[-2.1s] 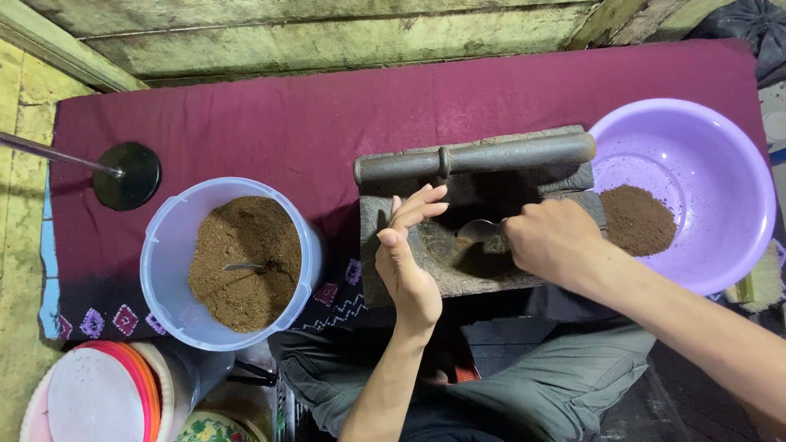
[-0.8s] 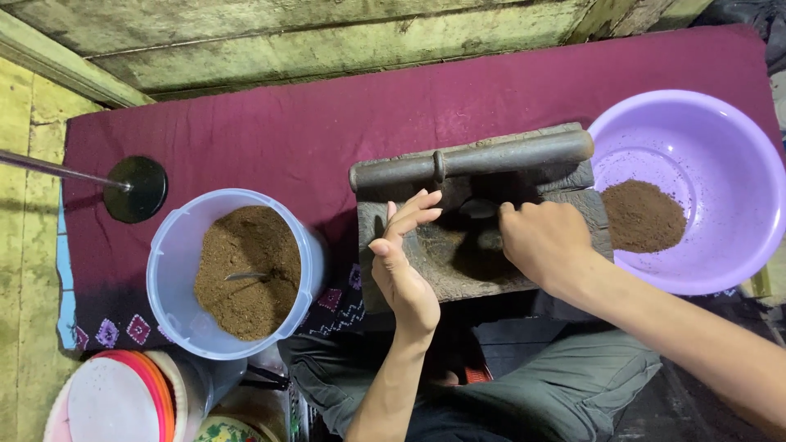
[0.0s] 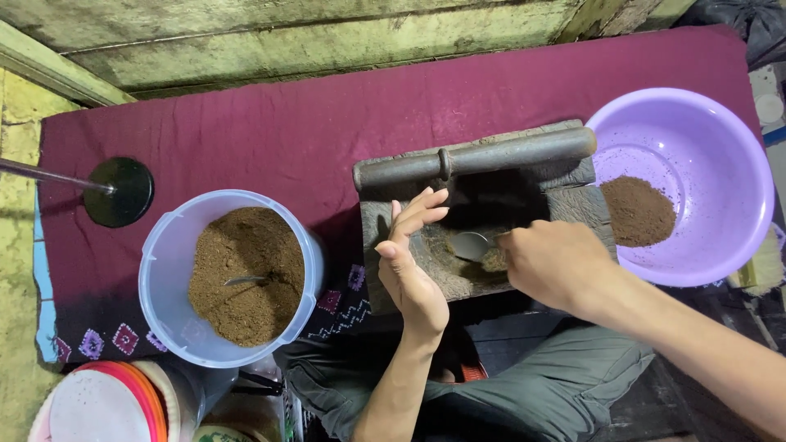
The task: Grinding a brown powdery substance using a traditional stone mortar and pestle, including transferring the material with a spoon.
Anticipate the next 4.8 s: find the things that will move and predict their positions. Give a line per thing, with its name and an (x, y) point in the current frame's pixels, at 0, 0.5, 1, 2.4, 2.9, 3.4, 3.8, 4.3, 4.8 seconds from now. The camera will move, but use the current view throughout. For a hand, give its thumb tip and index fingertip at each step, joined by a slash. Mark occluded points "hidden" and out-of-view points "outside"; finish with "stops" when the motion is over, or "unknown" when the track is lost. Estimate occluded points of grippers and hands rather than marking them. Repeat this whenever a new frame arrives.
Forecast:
metal spoon: (489, 248) (509, 253) (636, 241) (732, 207) (764, 212) outside (525, 243) (439, 228) (459, 222)
left hand: (376, 243)/(452, 208) (384, 257)/(450, 214) (535, 217)/(592, 164) (677, 174)/(669, 151) (707, 176)/(700, 150) (755, 270)/(739, 173) (441, 266)/(482, 192) (365, 245)/(435, 189) (362, 247)/(431, 190)
right hand: (516, 250)/(528, 271) (542, 254)/(531, 260) (703, 251)/(673, 258) (759, 242)/(744, 220) (784, 245)/(785, 225) outside (559, 256)/(529, 250) (486, 244)/(468, 257) (484, 234)/(466, 236)

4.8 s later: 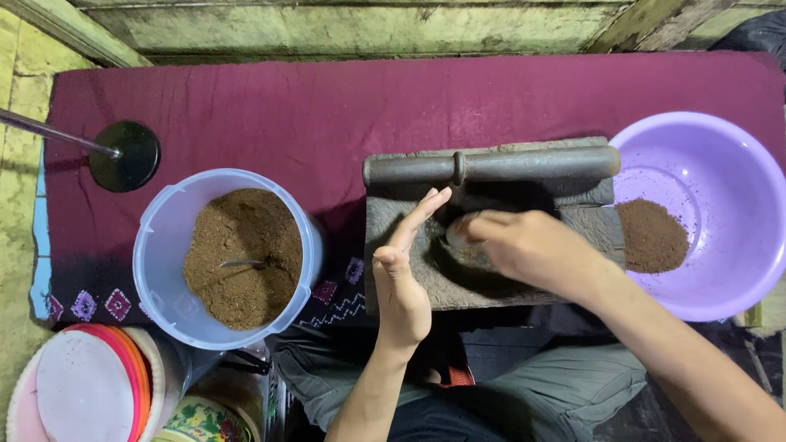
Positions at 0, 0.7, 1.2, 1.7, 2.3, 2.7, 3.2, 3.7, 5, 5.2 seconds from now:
metal spoon: (470, 227) (494, 220) (508, 225) (494, 223) (500, 240) (499, 248) (500, 266) (513, 241) (496, 262) (495, 265)
left hand: (371, 248)/(447, 193) (382, 257)/(449, 197) (380, 259)/(449, 199) (380, 260)/(443, 202) (374, 256)/(444, 196) (378, 258)/(443, 197) (378, 257)/(449, 195) (389, 260)/(451, 197) stops
right hand: (493, 242)/(475, 242) (520, 232)/(511, 228) (529, 258)/(525, 243) (531, 236)/(511, 213) (525, 251)/(527, 253) (528, 274)/(541, 277) (534, 281)/(517, 274) (544, 256)/(530, 246) (525, 271)/(509, 267) (526, 272)/(507, 270)

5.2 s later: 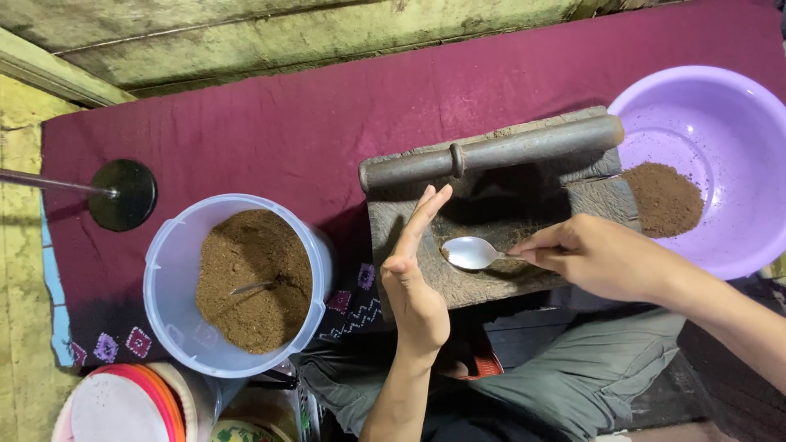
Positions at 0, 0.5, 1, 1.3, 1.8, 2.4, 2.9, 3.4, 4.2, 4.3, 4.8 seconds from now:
metal spoon: (504, 255) (565, 252) outside (777, 203) (772, 197) (580, 243) (571, 232) (640, 234) (722, 211) (723, 209) (730, 209)
left hand: (390, 270)/(447, 194) (419, 238)/(497, 184) (767, 188)/outside (724, 167)/(736, 137) (781, 182)/(762, 153) (558, 262)/(577, 206) (525, 241)/(535, 196) (648, 234)/(638, 197) (724, 199)/(723, 168) (728, 193)/(725, 162) (748, 194)/(735, 171)
right hand: (537, 258)/(517, 259) (620, 261)/(585, 260) outside outside outside (623, 258)/(614, 247) (621, 262)/(600, 245) (693, 263)/(687, 259) (746, 226)/(749, 219) (753, 224)/(753, 218) (746, 227)/(760, 216)

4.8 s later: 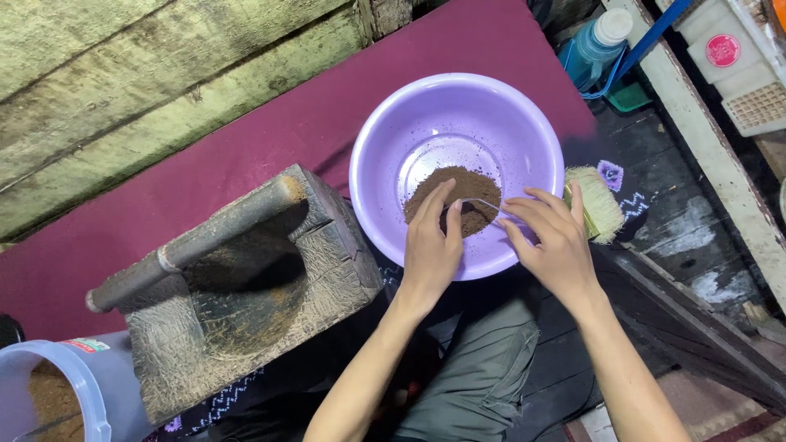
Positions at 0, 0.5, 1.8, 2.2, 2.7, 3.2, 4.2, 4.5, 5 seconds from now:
metal spoon: (43, 428) (43, 428) (43, 428) (43, 428) (43, 428) (43, 428) (38, 427) (37, 426) outside
left hand: (456, 205)/(454, 181) (472, 218)/(490, 164) (387, 220)/(429, 154) (393, 224)/(418, 156) (434, 312)/(473, 210) outside/(175, 422) outside outside outside
right hand: (499, 223)/(505, 210) (445, 236)/(427, 184) (501, 171)/(489, 132) (481, 164)/(460, 118) (547, 159)/(533, 126) (264, 417)/(249, 337) (37, 435)/(35, 429) (42, 420)/(31, 421) (8, 416)/outside

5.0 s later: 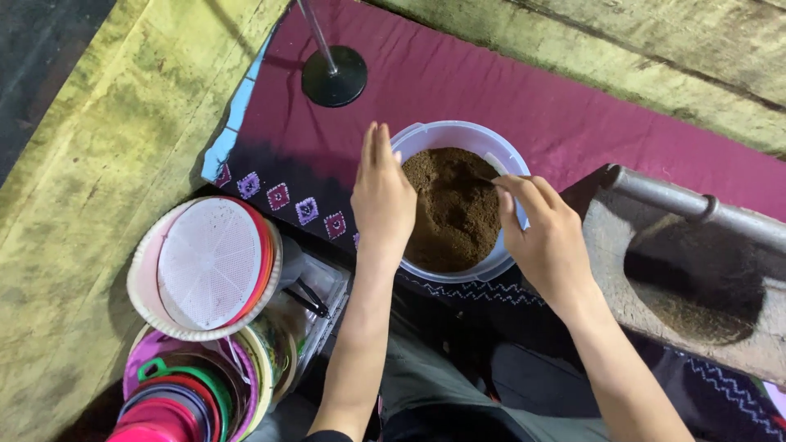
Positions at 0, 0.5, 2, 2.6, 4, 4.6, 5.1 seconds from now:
metal spoon: (489, 182) (475, 165) (494, 202) (518, 205) (529, 215) (531, 218) (544, 202)
left hand: (391, 161)/(384, 124) (382, 170)/(388, 134) (391, 171)/(404, 125) (386, 153)/(400, 121) (451, 162)/(464, 146) (454, 162)/(487, 161) (375, 172)/(422, 145)
right hand: (501, 191)/(495, 176) (480, 155)/(473, 144) (508, 197)/(495, 182) (539, 196)/(529, 188) (551, 204)/(546, 202) (565, 201)/(560, 199) (581, 183)/(578, 181)

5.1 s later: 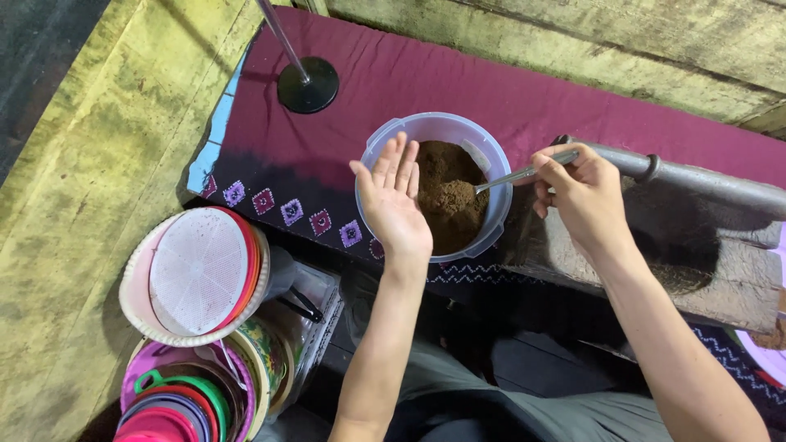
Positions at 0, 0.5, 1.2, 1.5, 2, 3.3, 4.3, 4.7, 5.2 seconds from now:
metal spoon: (510, 178) (493, 163) (626, 183) (775, 236) (740, 235) (684, 208) (441, 213) (434, 181) (465, 209)
left hand: (347, 164)/(390, 136) (354, 185)/(399, 150) (456, 181)/(544, 145) (557, 190)/(647, 162) (637, 183)/(682, 167) (520, 199)/(564, 174) (348, 164)/(406, 148) (355, 162)/(410, 151) (358, 162)/(416, 155)
right hand: (539, 156)/(537, 155) (530, 140)/(526, 138) (690, 161)/(690, 157) outside (765, 245)/(760, 234) (733, 223)/(749, 217) (470, 221)/(450, 219) (456, 188)/(440, 189) (481, 200)/(482, 195)

